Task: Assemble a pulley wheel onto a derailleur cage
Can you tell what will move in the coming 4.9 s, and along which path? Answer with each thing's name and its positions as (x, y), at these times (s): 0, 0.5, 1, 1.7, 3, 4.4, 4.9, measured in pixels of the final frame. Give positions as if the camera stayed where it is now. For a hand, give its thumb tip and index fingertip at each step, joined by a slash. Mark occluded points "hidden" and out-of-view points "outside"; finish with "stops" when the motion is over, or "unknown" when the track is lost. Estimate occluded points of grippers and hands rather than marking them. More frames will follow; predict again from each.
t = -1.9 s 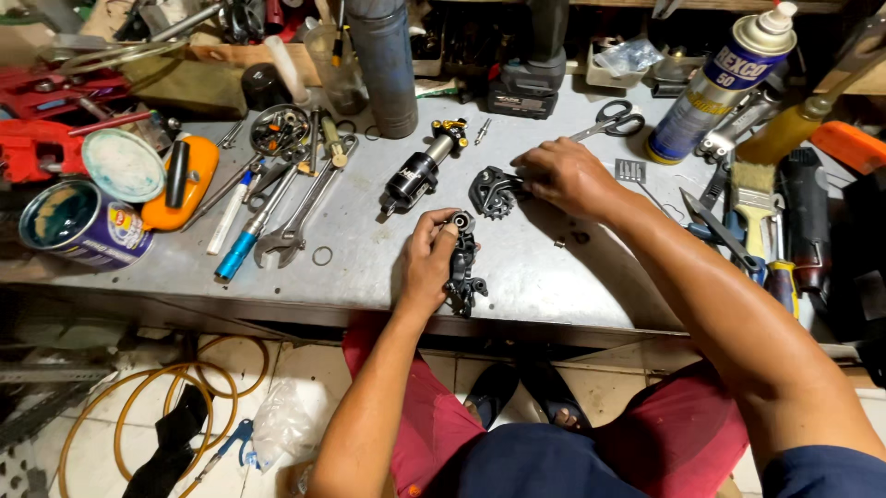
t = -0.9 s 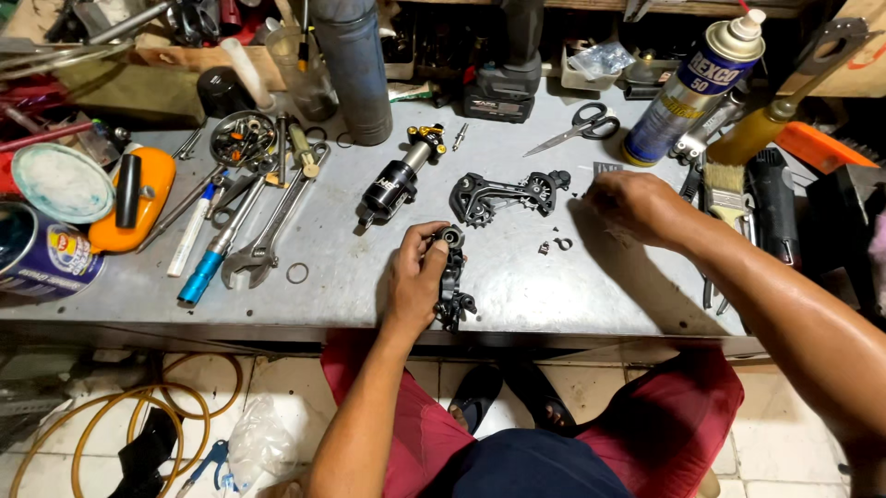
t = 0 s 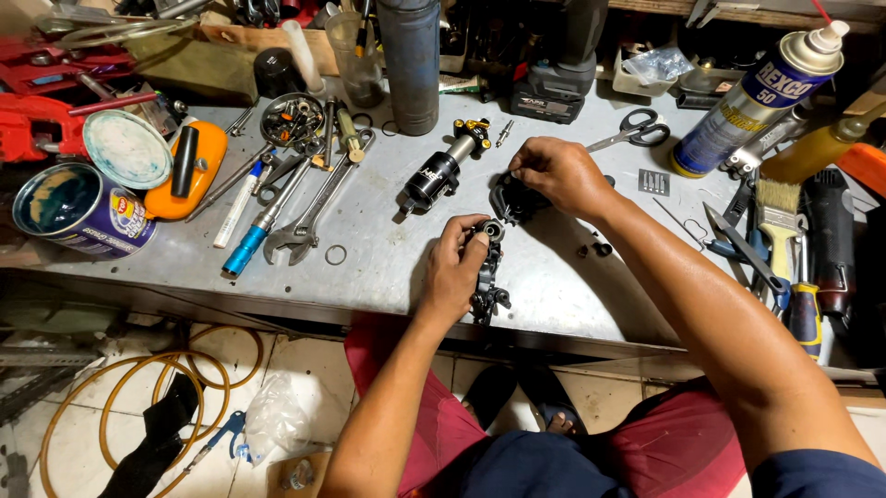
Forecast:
black derailleur body: (487, 271) (488, 272) (488, 272) (487, 270) (513, 271) (513, 291) (508, 308)
derailleur cage with pulley wheel: (523, 198) (523, 198) (522, 201) (540, 201) (557, 241) (576, 244) (586, 255)
left hand: (483, 238)/(487, 221) (483, 239)/(488, 222) (483, 238)/(488, 221) (480, 234)/(483, 219) (506, 233)/(490, 207) (519, 246)/(511, 226) (523, 265)/(526, 259)
right hand: (517, 176)/(515, 168) (507, 180)/(509, 170) (514, 186)/(519, 170) (516, 190)/(520, 168) (533, 236)/(540, 219) (553, 256)/(548, 242) (577, 268)/(564, 257)

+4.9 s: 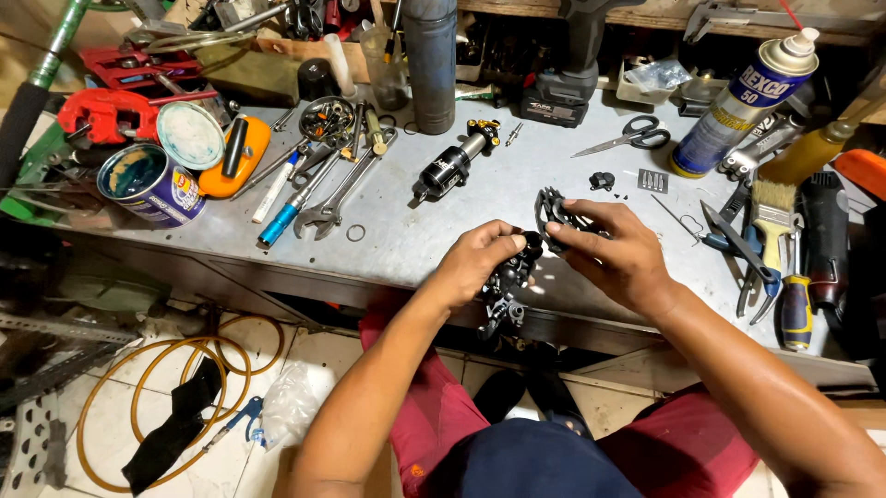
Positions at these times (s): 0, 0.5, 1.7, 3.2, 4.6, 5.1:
black derailleur body: (507, 281) (502, 296) (500, 311) (497, 288) (547, 263) (552, 263)
derailleur cage with pulley wheel: (570, 221) (564, 245) (555, 261) (563, 214) (554, 175) (603, 189)
left hand: (521, 240)/(525, 238) (531, 261)/(539, 265) (527, 280)/(533, 285) (529, 257)/(527, 257) (527, 244)/(562, 225) (570, 241)/(583, 227)
right hand: (568, 241)/(554, 227) (567, 268)/(550, 259) (560, 285)/(543, 280) (560, 254)/(543, 250) (581, 253)/(582, 231) (619, 256)/(620, 240)

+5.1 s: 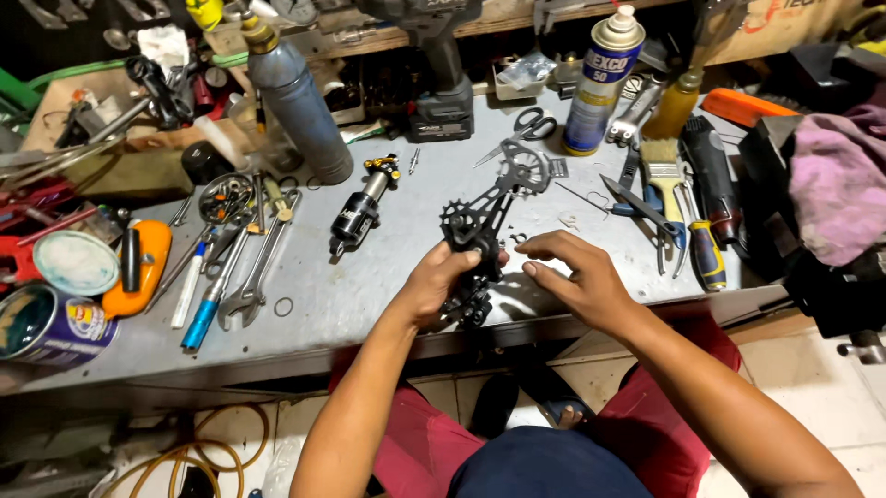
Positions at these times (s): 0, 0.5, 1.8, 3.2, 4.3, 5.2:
black derailleur body: (472, 284) (477, 284) (482, 258) (427, 240) (432, 221) (431, 212)
derailleur cage with pulley wheel: (496, 201) (536, 237) (517, 214) (422, 169) (419, 141) (430, 136)
blue T-handle hex key: (637, 210) (637, 210) (637, 210) (637, 210) (637, 210) (654, 179)
left hand: (480, 259)/(492, 240) (490, 273)/(490, 238) (477, 270)/(471, 241) (440, 238)/(428, 226) (441, 205)/(432, 195) (446, 214)/(433, 200)
right hand: (524, 263)/(521, 247) (493, 269)/(498, 252) (491, 233)/(495, 242) (482, 246)/(476, 214) (692, 223)/(687, 213) (657, 202)/(672, 182)

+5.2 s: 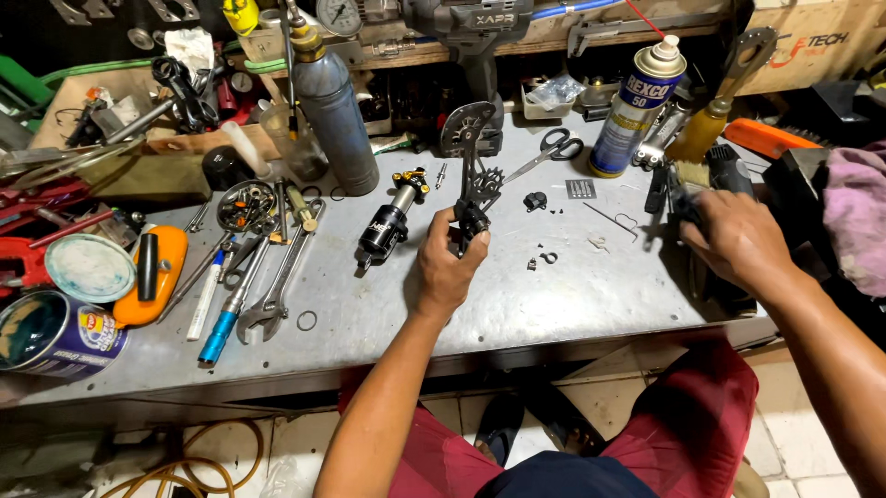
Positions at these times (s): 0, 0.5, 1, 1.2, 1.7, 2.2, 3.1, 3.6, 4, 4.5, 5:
black derailleur body: (468, 231) (466, 231) (467, 236) (460, 246) (460, 255) (461, 257) (465, 254) (464, 254) (460, 257) (456, 269) (456, 271)
derailleur cage with pulley wheel: (472, 155) (471, 156) (463, 160) (456, 172) (460, 183) (468, 186) (475, 189) (469, 189) (469, 186) (458, 195) (458, 196)
blue T-handle hex key: (685, 208) (767, 186) (610, 271) (581, 278) (571, 273) (573, 272) (570, 284) (567, 292) (566, 293) (557, 303) (558, 303)
left hand: (485, 234)/(469, 218) (484, 234)/(464, 215) (485, 238)/(466, 222) (481, 248)/(455, 234) (477, 259)/(457, 244) (480, 262)/(459, 241) (482, 261)/(460, 246) (484, 262)/(459, 248) (484, 264)/(455, 240) (473, 273)/(445, 246) (472, 274)/(442, 248)
right hand: (685, 230)/(700, 210) (774, 192)/(793, 193) (639, 304)/(652, 278) (616, 304)/(621, 280) (607, 292)/(606, 268) (612, 289)/(609, 264) (602, 311)/(596, 294) (584, 317)/(572, 299) (581, 306)/(574, 278) (588, 329)/(585, 302) (592, 313)/(571, 308)

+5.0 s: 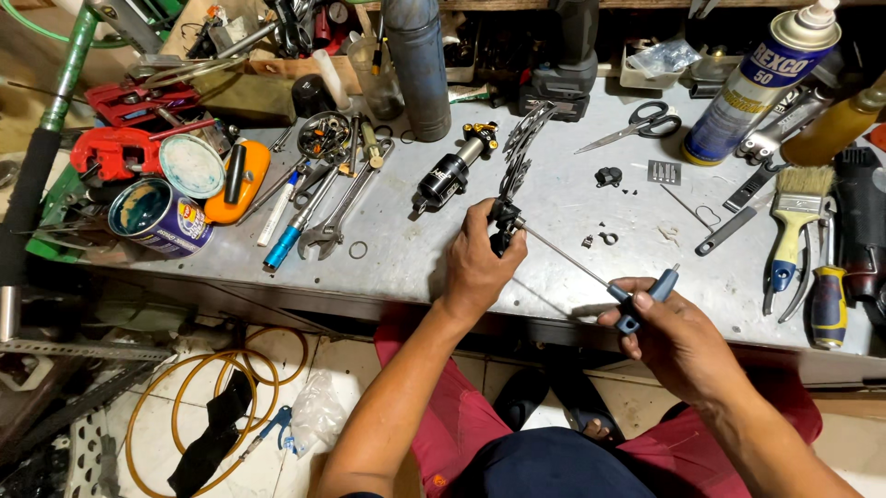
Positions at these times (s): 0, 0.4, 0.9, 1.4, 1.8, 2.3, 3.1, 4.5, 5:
derailleur cage with pulley wheel: (521, 152) (513, 148) (516, 148) (515, 148) (509, 145) (505, 142) (506, 143) (514, 144) (515, 146)
blue T-handle hex key: (601, 281) (595, 273) (597, 276) (597, 273) (592, 269) (589, 265) (589, 260) (591, 271) (592, 274)
right hand: (635, 298)/(615, 289) (659, 316)/(661, 263) (634, 297)/(634, 263) (648, 280)/(615, 322) (631, 312)/(650, 270) (646, 308)/(655, 266) (636, 299)/(636, 268) (618, 290)/(613, 272) (625, 287)/(612, 282)

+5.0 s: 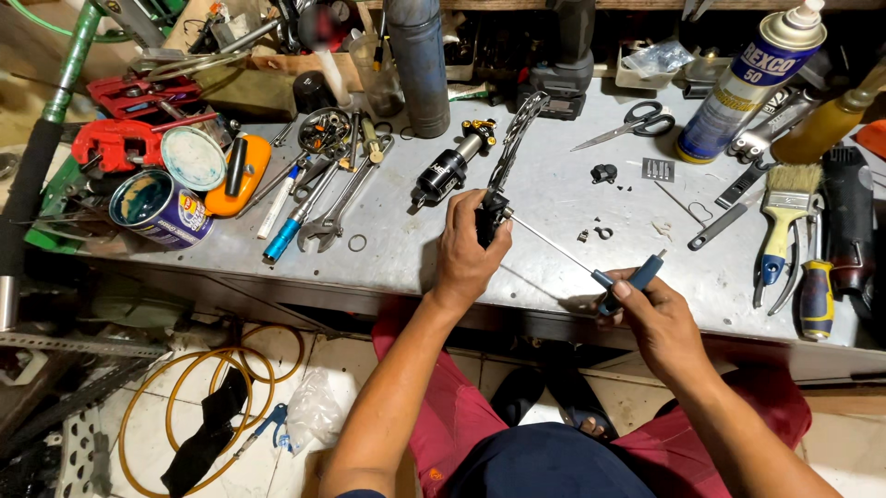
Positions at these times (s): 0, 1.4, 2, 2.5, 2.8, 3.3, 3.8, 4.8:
black derailleur body: (489, 220) (488, 218) (487, 215) (491, 217) (491, 215) (482, 244) (490, 257) (574, 289)
derailleur cage with pulley wheel: (512, 142) (510, 140) (506, 137) (518, 143) (515, 141) (487, 152) (510, 161) (678, 266)
blue T-handle hex key: (587, 270) (585, 267) (584, 266) (588, 269) (584, 273) (673, 228) (671, 224) (694, 211)
left hand: (508, 223)/(485, 191) (506, 221)/(482, 193) (502, 219)/(481, 193) (508, 222)/(486, 197) (505, 221)/(485, 193) (485, 218)/(471, 192) (491, 222)/(491, 200) (518, 286)/(503, 241)
right hand: (619, 282)/(606, 278) (611, 288)/(602, 289) (617, 323)/(607, 249) (610, 293)/(602, 278) (599, 304)/(596, 272) (685, 270)/(690, 242) (689, 272)/(676, 224) (698, 237)/(675, 210)

